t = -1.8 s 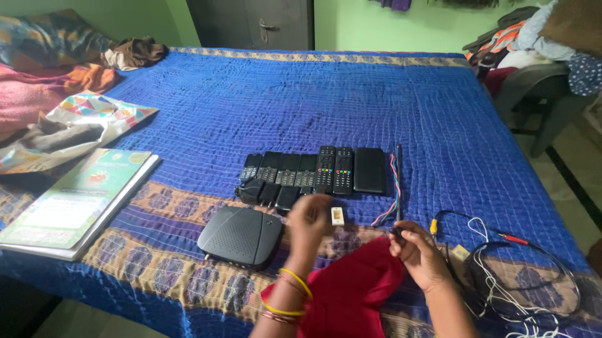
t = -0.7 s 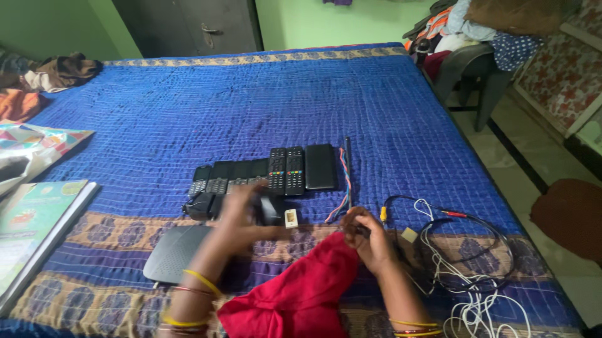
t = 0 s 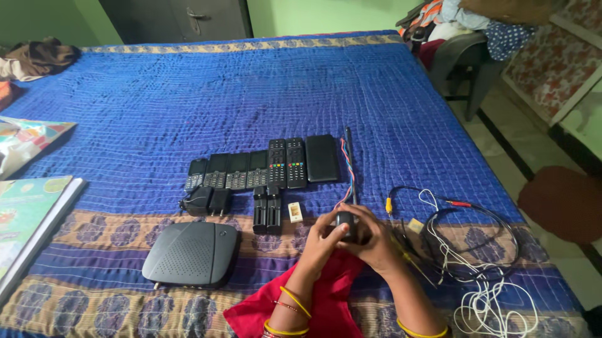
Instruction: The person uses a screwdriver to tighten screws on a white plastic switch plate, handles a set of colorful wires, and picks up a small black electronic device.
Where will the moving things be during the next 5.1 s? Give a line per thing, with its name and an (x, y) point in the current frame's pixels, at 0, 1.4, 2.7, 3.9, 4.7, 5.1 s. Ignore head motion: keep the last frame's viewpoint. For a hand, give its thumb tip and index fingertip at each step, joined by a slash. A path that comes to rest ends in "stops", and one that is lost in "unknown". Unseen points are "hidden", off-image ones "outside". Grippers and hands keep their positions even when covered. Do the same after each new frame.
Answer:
black earbud charging case: (346, 225) (340, 229) (335, 221) (329, 219) stops
left hand: (345, 226)/(343, 211) (345, 235)/(345, 216) (337, 224)/(338, 212) (332, 220)/(333, 210) (329, 219)/(331, 209) (328, 219)/(327, 208)
right hand: (336, 246)/(343, 205) (367, 217)/(357, 210) (360, 226)/(367, 218) (352, 228)/(352, 222) (347, 234)/(346, 228) (347, 237)/(341, 222)

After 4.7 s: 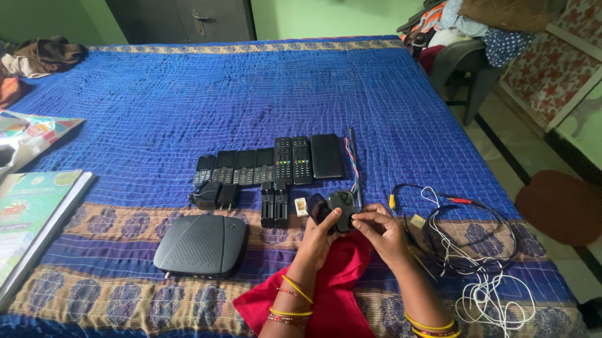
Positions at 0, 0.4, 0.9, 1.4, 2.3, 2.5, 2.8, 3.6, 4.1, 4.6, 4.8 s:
left hand: (338, 210)/(338, 201) (336, 211)/(335, 200) (349, 220)/(342, 209) (361, 229)/(350, 213) (360, 232)/(349, 212) (360, 233)/(349, 211) (349, 222)/(343, 207) (332, 211)/(333, 201) (325, 207)/(344, 207) (329, 206)/(341, 209) (330, 207)/(342, 209)
right hand: (354, 225)/(353, 219) (354, 227)/(349, 214) (364, 215)/(367, 204) (363, 212)/(368, 202) (364, 217)/(363, 204) (362, 217)/(362, 206) (371, 211)/(359, 203) (350, 234)/(348, 207) (360, 224)/(357, 202) (353, 231)/(337, 212) (352, 231)/(339, 207)

